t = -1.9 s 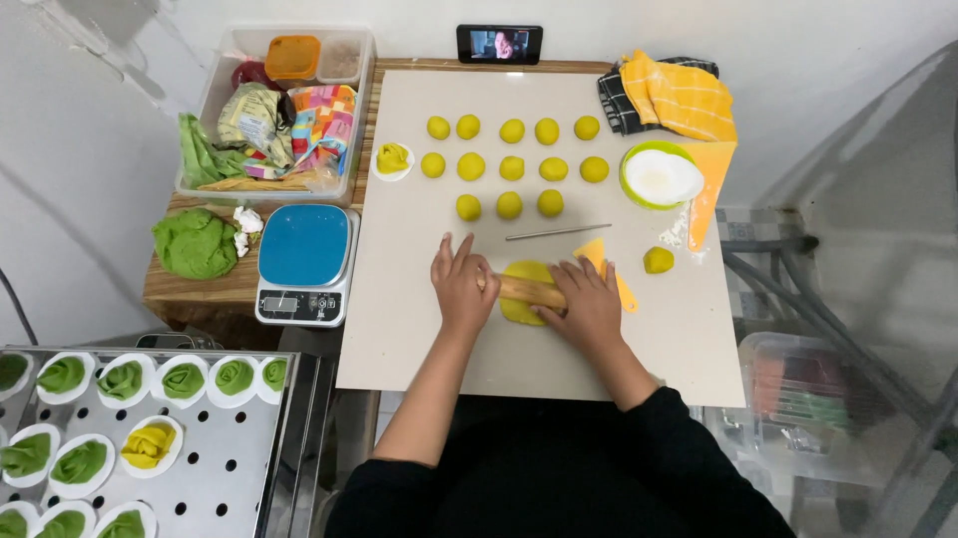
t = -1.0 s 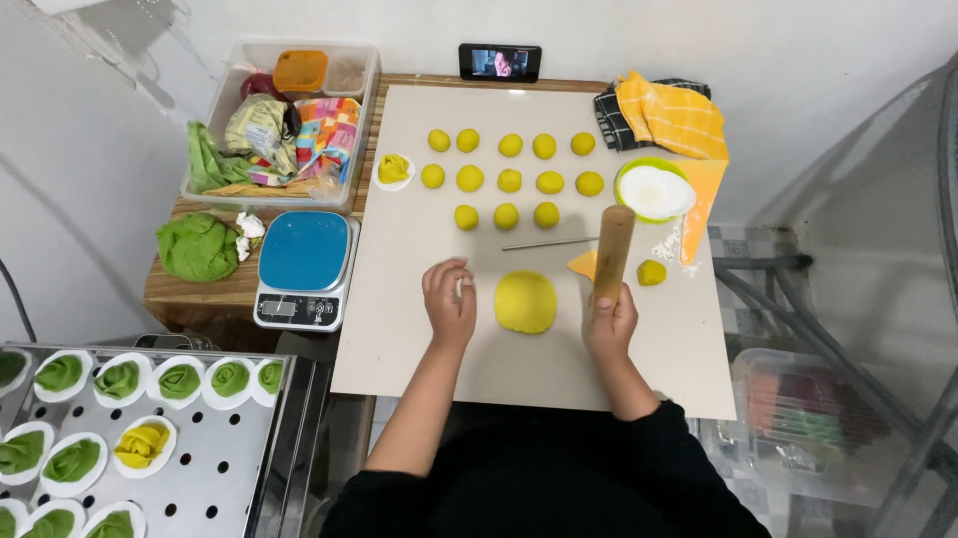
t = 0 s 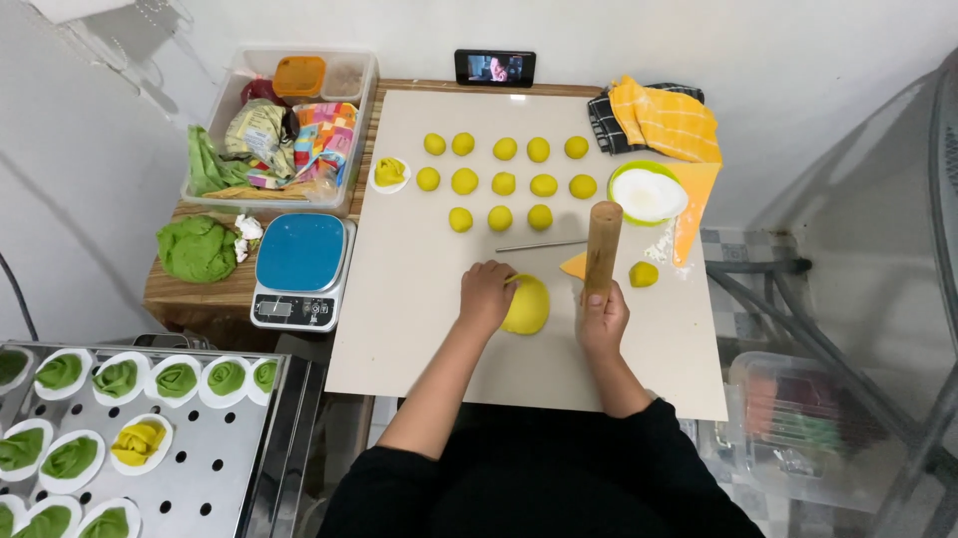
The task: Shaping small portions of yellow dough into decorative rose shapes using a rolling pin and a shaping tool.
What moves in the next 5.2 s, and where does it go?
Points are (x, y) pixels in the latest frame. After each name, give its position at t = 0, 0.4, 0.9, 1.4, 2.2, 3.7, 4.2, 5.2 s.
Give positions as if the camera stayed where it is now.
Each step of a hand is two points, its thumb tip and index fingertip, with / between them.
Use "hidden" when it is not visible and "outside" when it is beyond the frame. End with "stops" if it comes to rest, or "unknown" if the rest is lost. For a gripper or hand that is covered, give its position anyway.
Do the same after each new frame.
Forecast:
wooden rolling pin: (602, 257) (601, 254) (597, 254) (596, 255) (507, 288) (512, 327) (505, 302) (503, 307)
flattened yellow dough: (522, 303) (530, 310) (512, 300) (509, 303) (509, 303) (507, 300) stops
left hand: (514, 281)/(512, 276) (523, 295)/(526, 291) (510, 329)/(481, 285) (512, 334)/(485, 287) (465, 268)/(459, 243) (471, 346)/(455, 318) (470, 283)/(446, 260) (471, 299)/(447, 273)
right hand: (597, 290)/(583, 299) (596, 290)/(582, 299) (594, 290)/(581, 296) (592, 291)/(580, 295) (526, 308)/(537, 283) (528, 351)/(543, 310) (525, 292)/(531, 266) (524, 303)/(533, 279)

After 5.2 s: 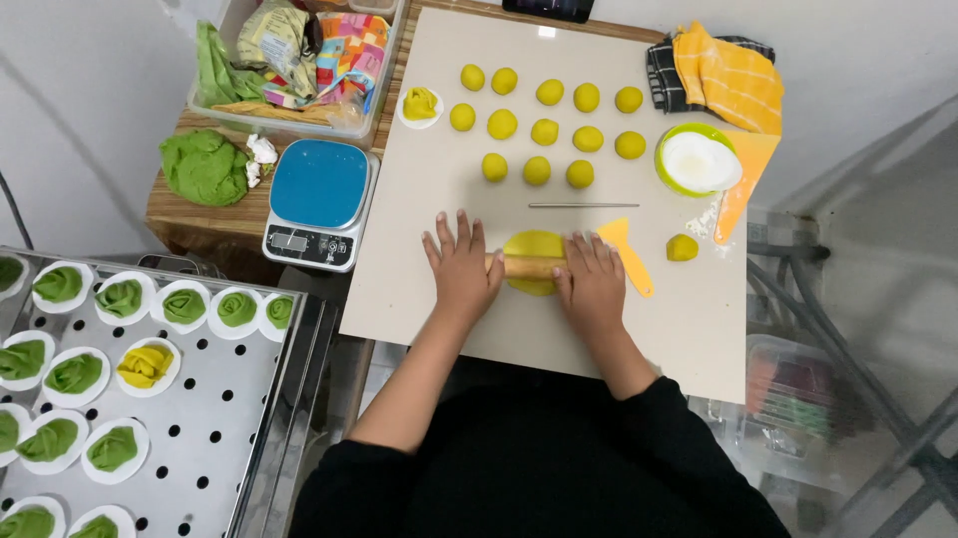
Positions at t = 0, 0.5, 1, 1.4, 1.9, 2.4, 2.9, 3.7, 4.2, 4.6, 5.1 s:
wooden rolling pin: (533, 267) (533, 280) (535, 244) (536, 242) (536, 250) (535, 268) (536, 262) (538, 241) (536, 255) (535, 273) (537, 256)
left hand: (502, 256)/(477, 224) (506, 281)/(476, 241) (512, 216)/(478, 172) (510, 212)/(477, 168) (511, 227)/(479, 182) (511, 264)/(483, 222) (514, 250)/(486, 207) (518, 213)/(482, 165) (515, 237)/(484, 199) (515, 271)/(486, 231) (517, 240)/(489, 196)
right hand: (555, 266)/(567, 241) (557, 289)/(567, 259) (564, 217)/(569, 197) (567, 214)/(572, 192) (564, 227)/(570, 208) (559, 269)/(571, 240) (558, 259)/(573, 227) (561, 217)/(578, 189) (558, 242)/(572, 217) (553, 278)/(574, 244) (561, 242)/(574, 217)

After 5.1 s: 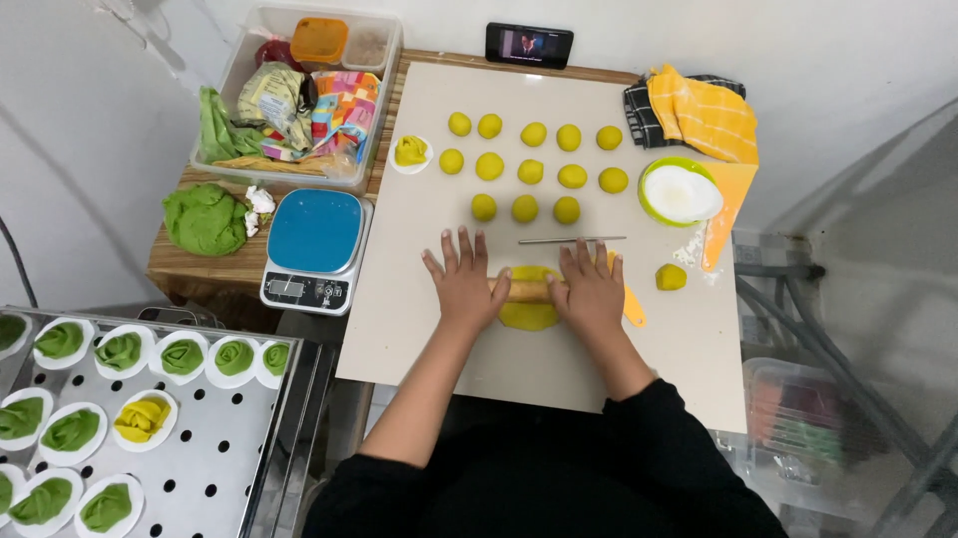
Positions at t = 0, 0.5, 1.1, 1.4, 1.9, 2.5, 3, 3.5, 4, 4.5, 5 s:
left hand: (508, 277)/(480, 235) (497, 260)/(476, 207) (488, 295)/(489, 267) (489, 283)/(493, 266) (498, 249)/(492, 236) (503, 306)/(493, 280) (511, 266)/(485, 230) (516, 249)/(481, 205) (516, 282)/(485, 247) (520, 308)/(484, 269) (519, 252)/(478, 210)
right hand: (552, 276)/(563, 252) (552, 252)/(574, 215) (550, 299)/(565, 267) (549, 293)/(565, 262) (551, 252)/(573, 216) (549, 311)/(573, 277) (557, 265)/(571, 234) (552, 239)/(579, 204) (555, 277)/(572, 246) (550, 301)/(573, 268) (550, 246)/(579, 210)

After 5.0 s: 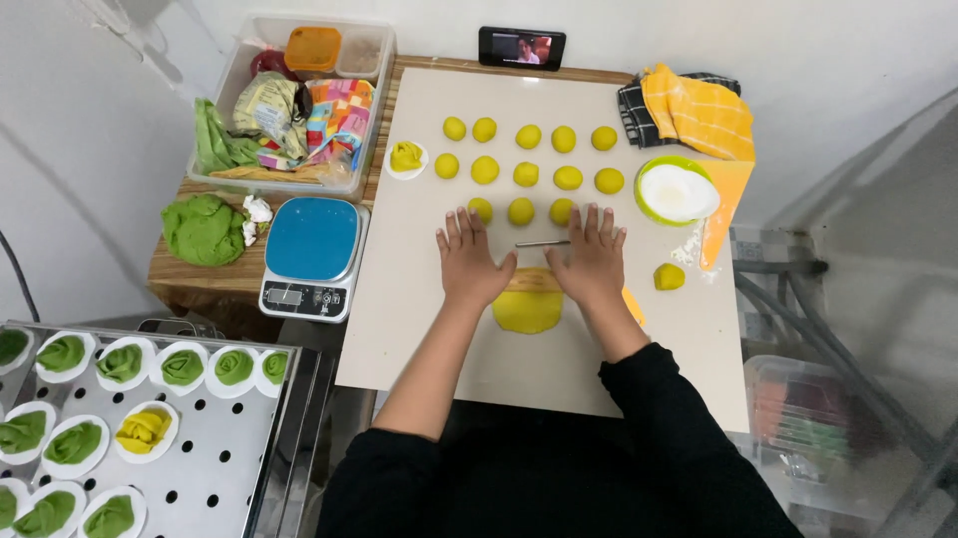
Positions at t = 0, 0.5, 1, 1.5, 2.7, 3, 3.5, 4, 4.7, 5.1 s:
wooden rolling pin: (531, 279) (531, 284) (531, 316) (530, 287) (531, 312) (528, 291) (530, 282) (532, 310) (578, 295) (634, 278)
left hand: (516, 256)/(474, 215) (514, 264)/(475, 225) (515, 325)/(481, 283) (515, 271)/(477, 231) (516, 323)/(476, 279) (515, 281)/(474, 238) (512, 264)/(471, 222) (521, 319)/(490, 283) (510, 302)/(492, 271) (530, 285)/(524, 269)
right hand: (547, 249)/(575, 212) (549, 259)/(570, 224) (549, 317)/(571, 280) (550, 266)/(569, 229) (547, 319)/(572, 277) (548, 273)/(569, 238) (546, 258)/(570, 218) (549, 308)/(561, 278) (596, 332)/(606, 302) (633, 324)/(615, 302)

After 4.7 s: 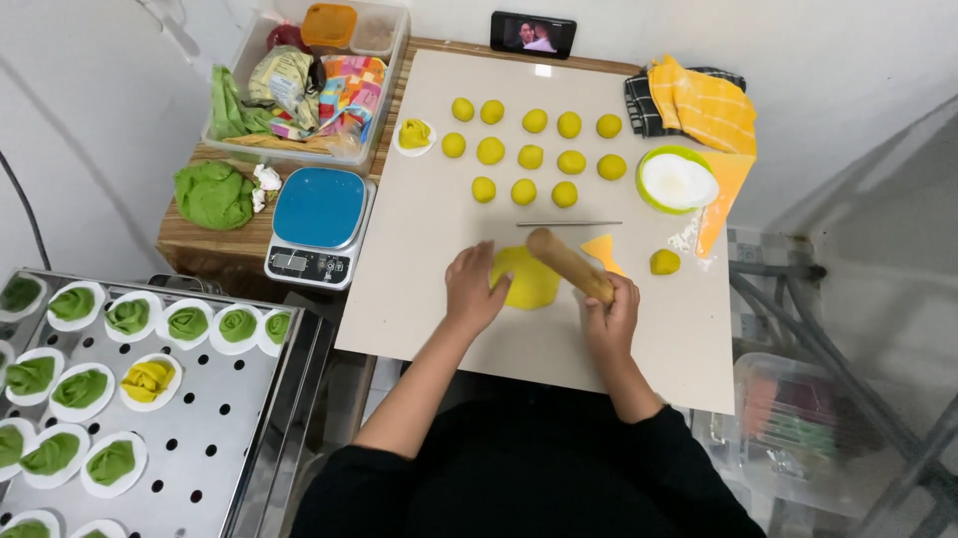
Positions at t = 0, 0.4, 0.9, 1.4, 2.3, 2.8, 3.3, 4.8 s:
wooden rolling pin: (575, 267) (630, 253) (636, 252) (639, 246) (520, 282) (528, 291) (528, 265) (531, 259)
flattened yellow dough: (525, 278) (531, 276) (530, 279) (549, 288) (515, 279) stops
left hand: (508, 273)/(492, 243) (529, 259)/(524, 244) (528, 245)/(527, 246) (535, 275)/(537, 271) (491, 260)/(455, 215) (482, 269)/(474, 224) (493, 233)/(476, 186) (509, 228)/(470, 185)
right hand: (590, 302)/(602, 276) (627, 296)/(610, 277) (634, 290)/(613, 278) (641, 285)/(616, 278) (538, 306)/(557, 286) (532, 304)/(557, 270) (554, 248)/(568, 219) (557, 234)/(582, 201)

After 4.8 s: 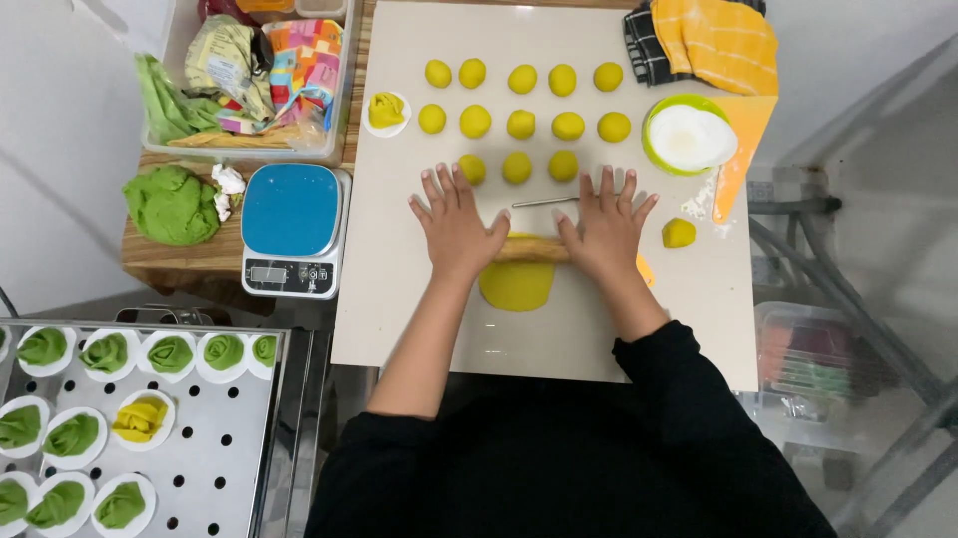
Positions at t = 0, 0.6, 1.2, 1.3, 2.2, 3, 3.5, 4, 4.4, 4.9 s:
wooden rolling pin: (533, 250) (532, 254) (526, 280) (521, 282) (514, 245) (487, 259) (422, 235) (426, 215) (421, 231) (421, 231)
small orange plastic spatula: (644, 267) (644, 267) (644, 267) (644, 267) (644, 267) (644, 267) (644, 267) (627, 257) (618, 250) (595, 239)
left hand: (505, 218)/(456, 172) (508, 231)/(455, 185) (507, 307)/(476, 256) (502, 309)/(469, 256) (498, 192)/(450, 148) (473, 301)/(446, 285) (422, 286)/(400, 266) (437, 259)/(437, 226) (512, 206)/(524, 188) (526, 240)/(530, 233)
right hand: (560, 219)/(585, 177) (561, 232)/(582, 193) (550, 305)/(561, 270) (545, 306)/(557, 271) (542, 194)/(563, 149) (610, 267)/(633, 230) (616, 271)/(640, 241) (638, 282)/(655, 282) (633, 280)/(648, 287) (624, 279)/(635, 287)

